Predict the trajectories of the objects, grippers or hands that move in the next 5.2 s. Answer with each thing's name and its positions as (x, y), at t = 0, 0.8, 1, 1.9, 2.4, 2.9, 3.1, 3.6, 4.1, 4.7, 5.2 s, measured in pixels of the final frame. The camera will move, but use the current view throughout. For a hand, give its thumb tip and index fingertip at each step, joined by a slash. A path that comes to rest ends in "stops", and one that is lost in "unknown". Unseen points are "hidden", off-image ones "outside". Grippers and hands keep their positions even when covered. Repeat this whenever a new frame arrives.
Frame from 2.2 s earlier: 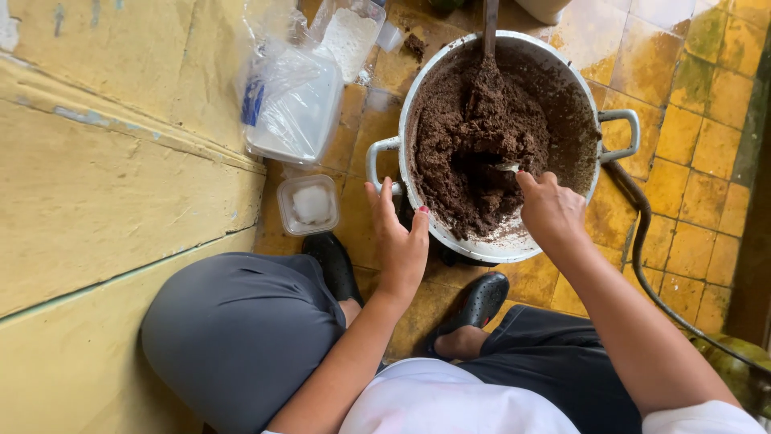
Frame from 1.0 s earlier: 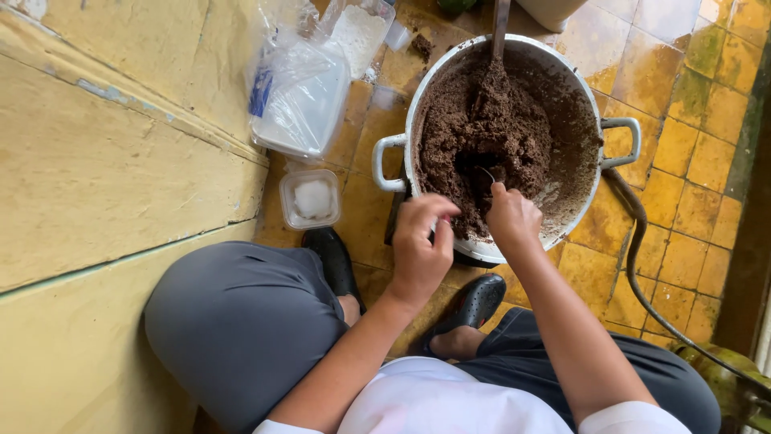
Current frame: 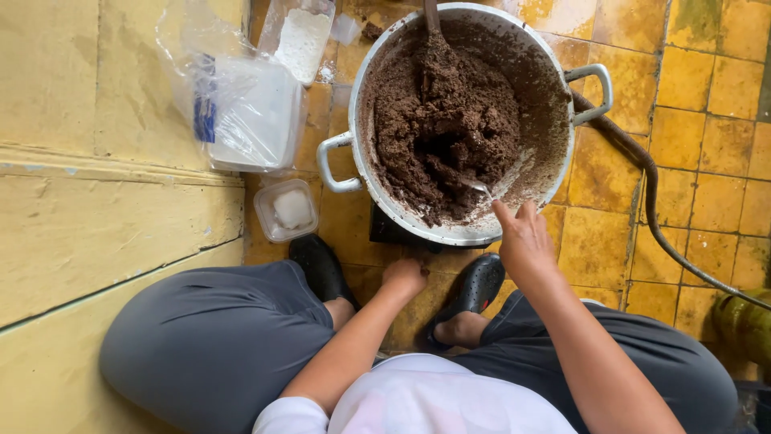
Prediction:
metal spoon: (482, 189) (489, 214) (489, 214) (489, 214) (489, 214) (489, 214) (489, 214) (489, 214) (494, 213) (484, 171) (451, 161)
small clear plastic wrapper: hidden hidden hidden hidden hidden hidden hidden (281, 196) (333, 180) (318, 178) (346, 167)
left hand: (427, 270)/(418, 270) (334, 213)/(341, 223) (304, 208)/(304, 208) (291, 210)/(281, 211) (285, 209)/(285, 211) (274, 213)/(278, 214) (268, 216)/(268, 209) (265, 201)/(261, 190) (335, 173)/(331, 167) (307, 171)/(310, 157) (329, 174)/(338, 150)
right hand: (517, 241)/(498, 211) (428, 264)/(428, 250) (437, 251)/(436, 243) (428, 239)/(434, 248) (430, 253)/(441, 250) (427, 261)/(435, 260) (423, 269)/(426, 259) (419, 287)/(424, 284) (513, 252)/(523, 233) (500, 209)/(486, 203) (462, 178)/(456, 171)

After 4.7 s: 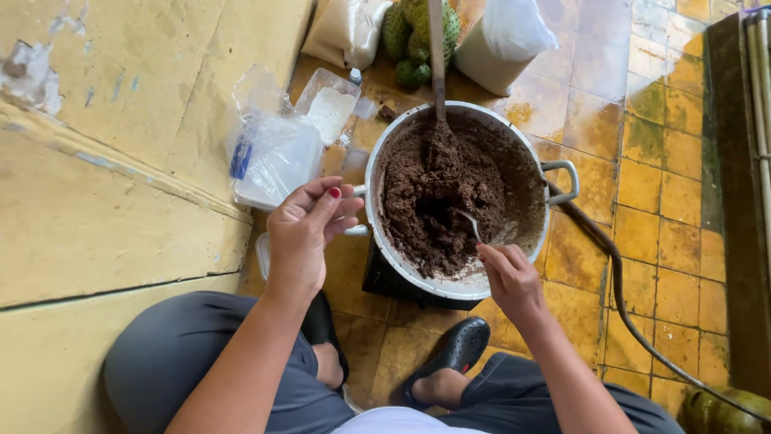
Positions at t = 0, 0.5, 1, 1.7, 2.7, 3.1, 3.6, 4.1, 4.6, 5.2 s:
metal spoon: (473, 225) (445, 216) (443, 221) (440, 223) (465, 234) (424, 247) (421, 276) (441, 263) (442, 269) (427, 260)
small clear plastic wrapper: (346, 199) (368, 195) (373, 204) (374, 200) (374, 204) stops
left hand: (338, 191)/(342, 182) (353, 199)/(363, 181) (359, 201)/(372, 184) (362, 203)/(372, 185) (362, 204)/(376, 186) stops
right hand: (486, 257)/(475, 249) (455, 229)/(449, 223) (458, 236)/(450, 230) (460, 242)/(450, 234) (488, 240)/(480, 233) (433, 271)/(421, 265) (427, 295)/(419, 287) (458, 271)/(452, 266) (462, 280)/(456, 272) (442, 291)/(435, 277)

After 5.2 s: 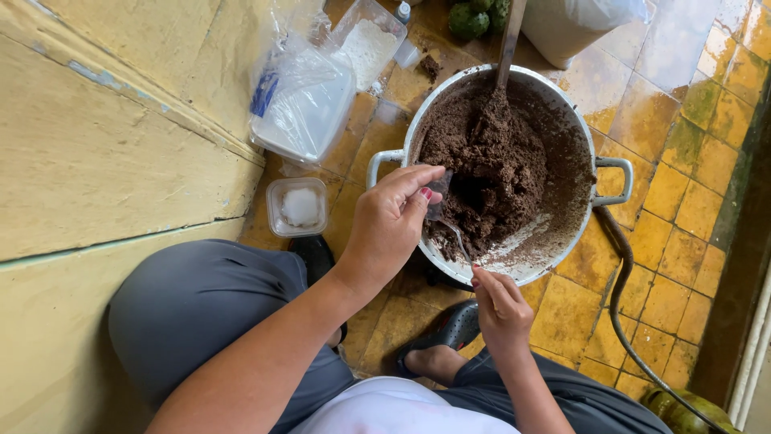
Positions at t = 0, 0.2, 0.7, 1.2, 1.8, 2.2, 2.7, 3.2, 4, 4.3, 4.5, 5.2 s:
metal spoon: (461, 246) (448, 261) (461, 254) (511, 233) (483, 247) (481, 251) (477, 251) (479, 253) (490, 251) (507, 243) (531, 240) (512, 244)
small clear plastic wrapper: (437, 190) (437, 191) (438, 192) (441, 201) (456, 225) (461, 225) (460, 220) (461, 220) (461, 224) (462, 223) (442, 214) (462, 246)
left hand: (423, 191)/(443, 171) (424, 191)/(444, 173) (422, 192)/(444, 172) (427, 205)/(445, 178) (450, 239)/(451, 199) (458, 237)/(453, 198) (454, 237)/(455, 195) (452, 235)/(456, 193) (449, 234)/(456, 195) (448, 235)/(456, 195) (440, 227)/(440, 189) (449, 232)/(455, 221)
right hand: (477, 286)/(474, 270) (454, 295)/(450, 281) (480, 282)/(477, 268) (515, 278)/(521, 261) (498, 279)/(490, 267) (495, 277)/(488, 264) (492, 278)/(488, 265) (493, 278)/(491, 264) (504, 275)/(501, 265) (518, 275)/(519, 263) (544, 276)/(542, 261) (480, 273)/(474, 256)

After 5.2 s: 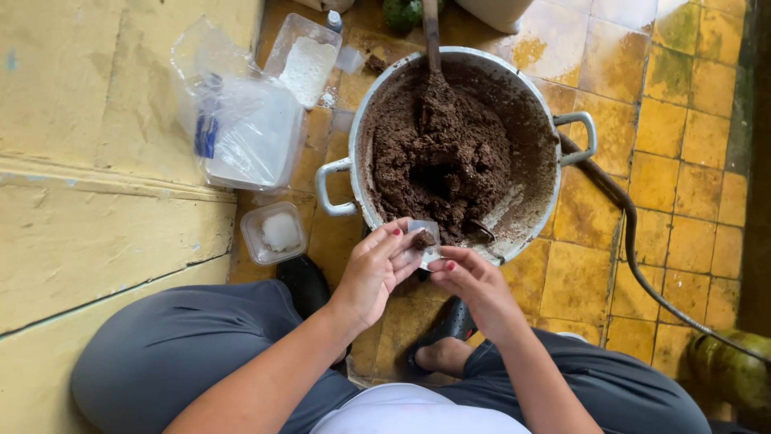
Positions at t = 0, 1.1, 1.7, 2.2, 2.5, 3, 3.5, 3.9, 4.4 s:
small clear plastic wrapper: (424, 242) (433, 267) (440, 265) (449, 276) (444, 275) (447, 278) (474, 336) (472, 345) (456, 304)
left hand: (401, 233)/(411, 219) (417, 259)/(419, 256) (418, 266)/(424, 250) (458, 289)/(456, 260) (450, 285)/(451, 266) (435, 264)/(454, 271) (464, 338)/(466, 318) (463, 344)/(473, 314) (456, 319)/(463, 297)
right hand: (449, 265)/(443, 249) (444, 275)/(439, 253) (451, 275)/(435, 252) (457, 284)/(455, 265) (464, 289)/(467, 271) (473, 286)/(475, 283) (480, 309)/(481, 313) (480, 310)/(477, 313) (488, 289)/(481, 269)

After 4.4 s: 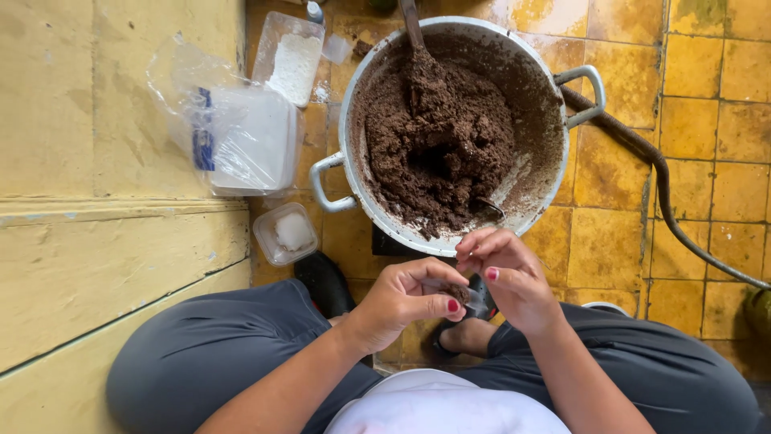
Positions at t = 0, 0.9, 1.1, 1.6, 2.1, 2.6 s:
small clear plastic wrapper: (457, 293) (455, 295) (454, 293) (457, 295) (454, 294) (437, 267)
left hand: (457, 308)/(463, 284) (445, 301)/(458, 281) (446, 298)/(458, 281) (452, 301)/(458, 281) (458, 309)/(466, 284) (421, 267)/(444, 249)
right hand: (488, 274)/(480, 254) (467, 296)/(445, 260) (468, 298)/(442, 260) (474, 299)/(440, 259) (466, 292)/(447, 254) (457, 275)/(481, 265)

